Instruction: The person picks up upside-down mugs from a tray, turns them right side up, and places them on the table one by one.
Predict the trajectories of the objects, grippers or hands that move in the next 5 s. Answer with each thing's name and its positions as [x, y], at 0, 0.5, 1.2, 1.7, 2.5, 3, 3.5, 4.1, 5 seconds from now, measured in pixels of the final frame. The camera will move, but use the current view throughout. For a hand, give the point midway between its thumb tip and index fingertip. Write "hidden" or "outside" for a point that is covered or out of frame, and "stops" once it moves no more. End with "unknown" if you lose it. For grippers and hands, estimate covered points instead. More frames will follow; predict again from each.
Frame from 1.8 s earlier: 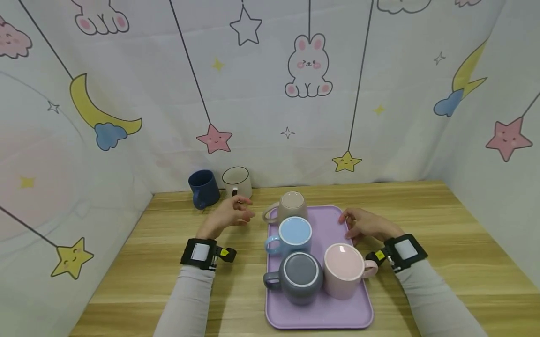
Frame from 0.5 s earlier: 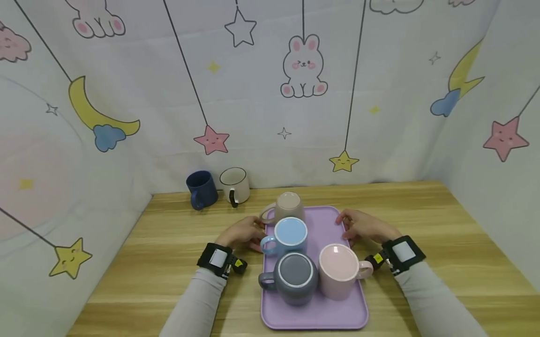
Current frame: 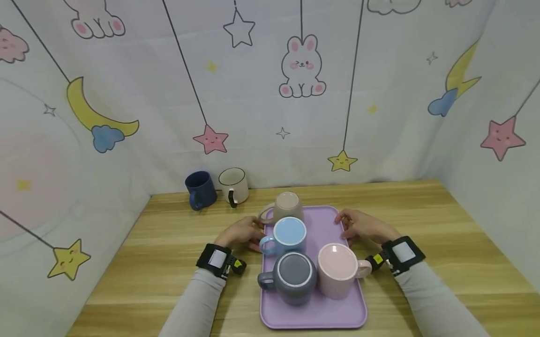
pink mug: [337, 270] [337, 270] [337, 270] [338, 267] [340, 247] [332, 221] [314, 193] [290, 184] [285, 182]
left hand: [261, 231] [262, 231] [262, 231] [262, 231] [263, 231] [262, 231] [262, 231] [261, 230] [261, 205]
right hand: [333, 229] [339, 225] [349, 260] [351, 264] [349, 240] [342, 215] [326, 197] [300, 198] [292, 197]

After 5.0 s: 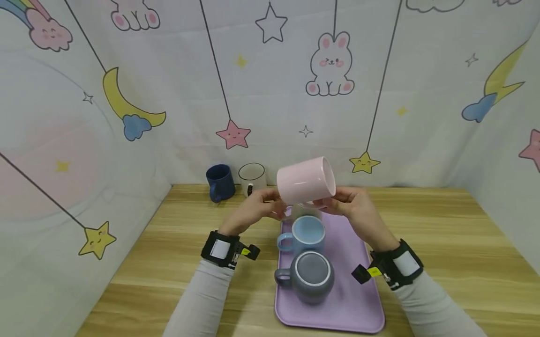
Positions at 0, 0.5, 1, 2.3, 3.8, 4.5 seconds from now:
pink mug: [306, 181] [302, 182] [306, 179] [299, 167] [283, 158] [278, 166]
left hand: [282, 201] [296, 199] [295, 198] [280, 184] [271, 176] [270, 183]
right hand: [315, 196] [311, 198] [309, 201] [345, 197] [352, 232] [352, 231]

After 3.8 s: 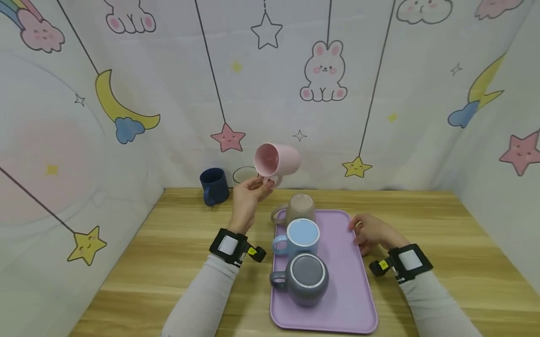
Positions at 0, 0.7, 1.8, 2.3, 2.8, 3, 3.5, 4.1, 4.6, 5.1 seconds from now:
pink mug: [278, 161] [272, 169] [281, 181] [281, 181] [275, 181] stops
left hand: [266, 179] [265, 186] [272, 192] [273, 193] [267, 195] [263, 196] [270, 205] [273, 195] [277, 198] [282, 206]

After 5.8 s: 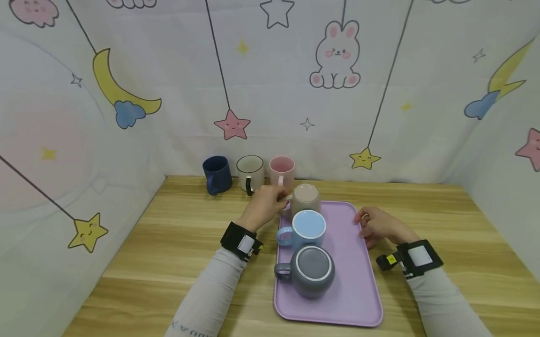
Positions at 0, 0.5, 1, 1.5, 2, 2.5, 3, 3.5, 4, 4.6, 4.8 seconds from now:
beige mug: [305, 198] [307, 194] [307, 191] [302, 168] [306, 156] [322, 146] [331, 151] [335, 153] [336, 163] [329, 166] [329, 166]
left hand: [284, 199] [283, 193] [282, 190] [277, 175] [282, 169] [299, 163] [307, 169] [311, 173] [321, 180] [322, 185] [320, 187]
right hand: [351, 227] [351, 227] [351, 226] [351, 227] [351, 228] [351, 228] [351, 228] [332, 189] [339, 186] stops

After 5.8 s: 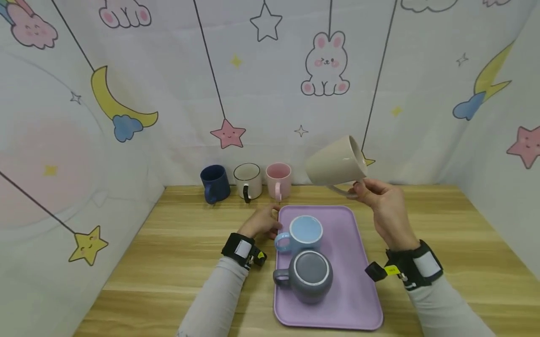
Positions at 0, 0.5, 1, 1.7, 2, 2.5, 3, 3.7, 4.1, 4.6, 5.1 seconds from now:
beige mug: [336, 162] [325, 167] [318, 175] [308, 177] [305, 177] [304, 179] [316, 179] stops
right hand: [347, 184] [339, 182] [330, 186] [314, 194] [311, 193] [304, 190] [320, 188] [348, 210] [346, 218] stops

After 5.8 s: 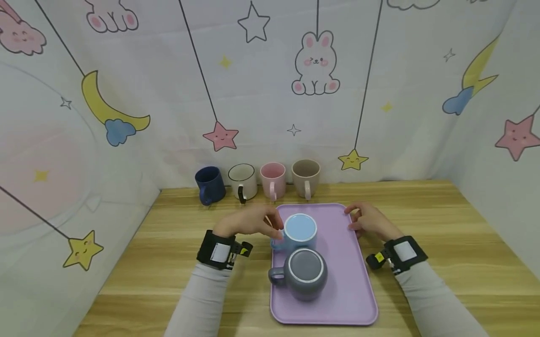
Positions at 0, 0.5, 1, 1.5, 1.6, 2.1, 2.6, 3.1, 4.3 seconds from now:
light blue mug: [300, 232] [300, 232] [298, 231] [303, 218] [305, 215] [308, 194] [318, 181] [326, 168] [334, 159]
left hand: [277, 232] [277, 236] [275, 231] [280, 218] [281, 214] [281, 198] [289, 190] [296, 179] [305, 178]
right hand: [341, 219] [340, 219] [340, 219] [341, 219] [340, 220] [339, 219] [340, 219] [340, 219] [330, 191]

